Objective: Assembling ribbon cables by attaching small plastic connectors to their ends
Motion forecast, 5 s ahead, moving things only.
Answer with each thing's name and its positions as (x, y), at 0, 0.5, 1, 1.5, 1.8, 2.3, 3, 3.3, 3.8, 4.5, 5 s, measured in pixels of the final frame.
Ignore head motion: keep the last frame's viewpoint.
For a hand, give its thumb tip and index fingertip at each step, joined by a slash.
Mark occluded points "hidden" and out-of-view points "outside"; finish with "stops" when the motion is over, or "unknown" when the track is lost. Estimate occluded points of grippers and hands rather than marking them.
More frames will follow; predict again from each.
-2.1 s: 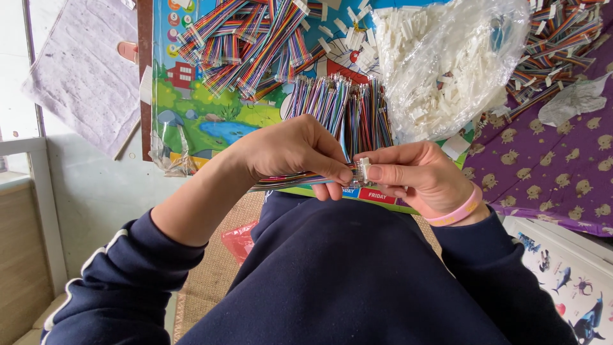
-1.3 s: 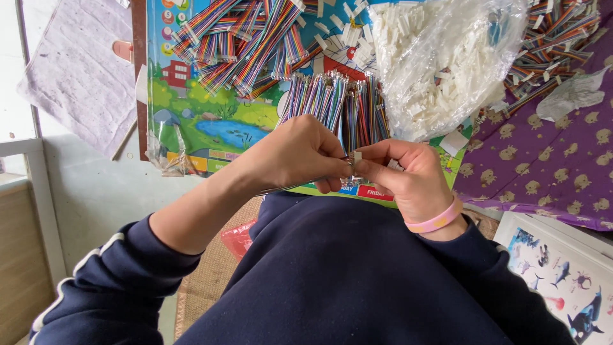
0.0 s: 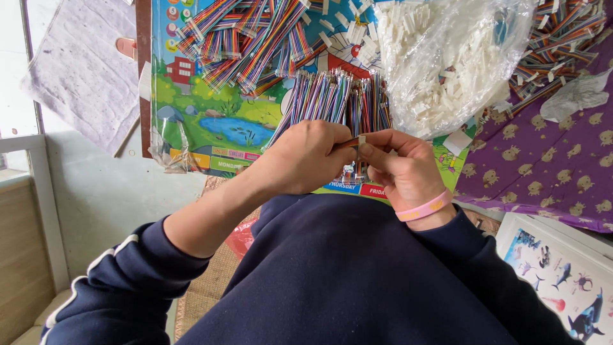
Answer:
rainbow ribbon cable: hidden hidden (360, 107) (353, 92) (358, 79) (340, 149) (331, 169) (335, 174) (328, 173) (324, 170) (325, 182)
left hand: (353, 148)/(338, 164) (344, 142)/(323, 148) (349, 151)/(339, 158) (362, 137)/(351, 145) (362, 144)/(362, 161) (369, 115)/(368, 124) (373, 143)/(372, 151) (375, 145)/(374, 156) (368, 144)/(364, 156) (363, 139)/(360, 148) (370, 147)/(367, 167)
right hand: (358, 148)/(361, 143) (347, 163)/(359, 176) (357, 166)/(345, 167) (383, 152)/(358, 164) (358, 153)/(356, 168) (382, 121)/(370, 132) (375, 105)/(370, 132) (377, 111)/(366, 127) (379, 110)/(357, 138) (377, 117)/(362, 148) (369, 116)/(360, 128)

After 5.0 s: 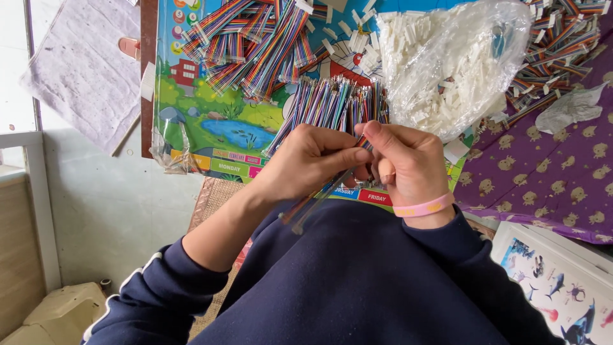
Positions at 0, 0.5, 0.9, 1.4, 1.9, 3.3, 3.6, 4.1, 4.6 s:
rainbow ribbon cable: (326, 187) (324, 168) (315, 172) (307, 182) (306, 181) (298, 182) stops
small white plastic connector: hidden (383, 157) (364, 141) (359, 155) (363, 166) (361, 171) stops
left hand: (370, 154)/(367, 173) (364, 137)/(365, 149) (355, 153)/(355, 164) (351, 172)/(350, 178) (351, 178)/(350, 185) (344, 185)/(346, 186) (342, 185)/(343, 184) (341, 183)/(343, 184) (347, 180)/(346, 183)
right hand: (370, 123)/(360, 134) (382, 117)/(365, 110) (374, 147)/(363, 128) (363, 156)/(359, 144) (360, 174)/(354, 165) (369, 177)/(361, 165) (365, 172)/(358, 162) (364, 172)/(357, 162) (361, 169)/(359, 160)

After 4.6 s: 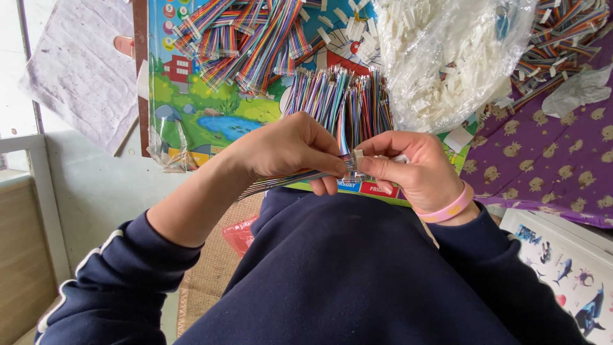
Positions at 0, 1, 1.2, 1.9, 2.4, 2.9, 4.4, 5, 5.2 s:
rainbow ribbon cable: (295, 177) (298, 181) (301, 185) (311, 161) (311, 155) (310, 154) (278, 9) stops
small white plastic connector: (358, 161) (359, 167) (357, 161) (364, 141) (358, 143) (357, 144) outside stops
rainbow ribbon cable: hidden hidden hidden hidden hidden hidden (369, 121) (381, 121) (428, 73)
left hand: (347, 174)/(347, 176) (347, 177)/(347, 181) (350, 172)/(346, 185) (357, 153)/(349, 174) (343, 159)/(329, 174) (341, 154)/(338, 168) (366, 138)/(366, 150) (353, 113)/(362, 122) (372, 138)/(386, 132)
right hand: (362, 161)/(360, 152) (360, 167)/(361, 160) (353, 165)/(354, 160) (361, 148)/(361, 138) (360, 147)/(357, 141) (357, 147)/(356, 142) (376, 159)/(377, 179) (389, 157)/(404, 175) (405, 155)/(425, 173)

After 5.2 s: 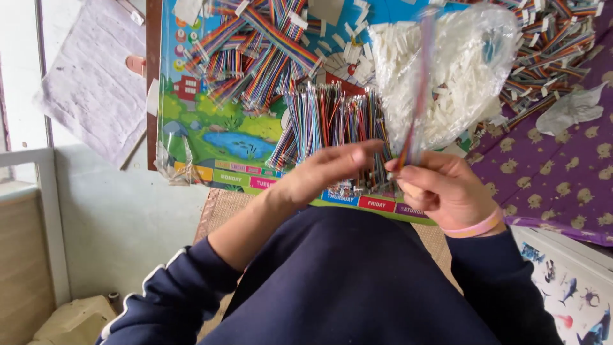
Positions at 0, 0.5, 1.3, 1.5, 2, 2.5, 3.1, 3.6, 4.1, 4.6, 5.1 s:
rainbow ribbon cable: (418, 94) (355, 120) (349, 174) (344, 175) (342, 181) (340, 182) (329, 175) (330, 192) (327, 195) (315, 193) (309, 193)
small white plastic connector: hidden hidden hidden hidden hidden hidden (380, 150) (371, 164) (375, 177) (370, 174) (368, 180)
left hand: (367, 153)/(382, 147) (365, 112)/(374, 124) (389, 150)/(381, 163) (383, 153)/(381, 165) (381, 150)/(384, 161) (382, 150)/(383, 166) (368, 151)/(369, 158) (366, 184)/(367, 186) (365, 189)/(368, 188) (359, 193)/(360, 195) (354, 195)/(355, 195)
right hand: (399, 169)/(417, 186) (367, 178)/(379, 191) (391, 128)/(384, 141) (391, 129)/(383, 146) (385, 125)/(375, 133) (384, 129)/(375, 141) (393, 143)/(369, 133) (379, 159)/(369, 149) (378, 162)/(366, 160) (378, 177)/(368, 165) (378, 183)/(367, 169)

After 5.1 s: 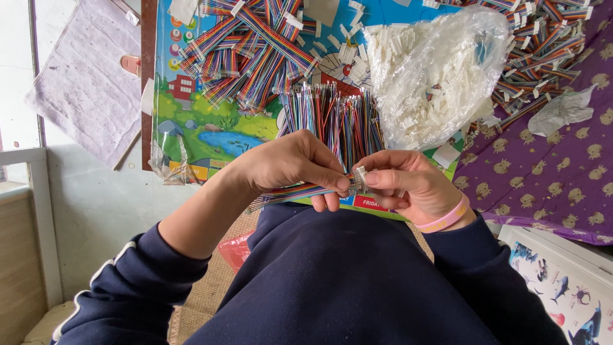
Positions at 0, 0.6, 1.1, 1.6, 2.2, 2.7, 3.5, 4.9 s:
rainbow ribbon cable: (303, 192) (298, 190) (303, 194) (308, 187) (313, 175) (305, 139) (269, 64) (269, 64)
small white plastic connector: (361, 178) (359, 176) (361, 173) (360, 167) (359, 157) (328, 107) (271, 16) (271, 16)
rainbow ribbon cable: hidden hidden hidden hidden hidden hidden (348, 145) (345, 163)
left hand: (346, 193)/(347, 192) (346, 192)/(348, 192) (348, 185)/(349, 191) (354, 178)/(353, 191) (352, 168)/(349, 185) (329, 121)/(327, 134) (334, 151)/(327, 166) (383, 127)/(379, 140)
right hand: (370, 181)/(359, 168) (363, 180)/(354, 167) (369, 172)/(361, 168) (362, 171)/(359, 164) (357, 163)/(356, 158) (357, 147)/(355, 157) (357, 172)/(362, 180) (394, 134)/(381, 146)

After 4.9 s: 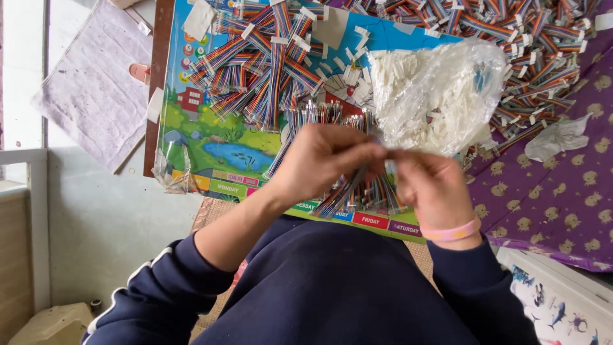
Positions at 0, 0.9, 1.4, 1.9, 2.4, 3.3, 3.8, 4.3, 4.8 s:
rainbow ribbon cable: (347, 182) (338, 196) (339, 200) (340, 198) (338, 199) (325, 187) (317, 204) (315, 210) (306, 207)
small white plastic connector: hidden hidden hidden hidden hidden (383, 189) (367, 176) (364, 197) (360, 193)
left hand: (386, 150)/(381, 163) (375, 168)/(373, 187) (377, 177)/(373, 193) (378, 177)/(374, 193) (376, 177)/(373, 191) (358, 161)/(360, 172) (355, 195)/(356, 200) (355, 209)/(356, 212) (348, 208)/(348, 211)
right hand: (395, 156)/(382, 167) (388, 156)/(376, 152) (377, 162)/(373, 161) (371, 153)/(362, 153) (377, 157)/(365, 158) (387, 144)/(371, 138) (370, 184)/(356, 161) (362, 197)/(353, 187) (366, 193)/(357, 182)

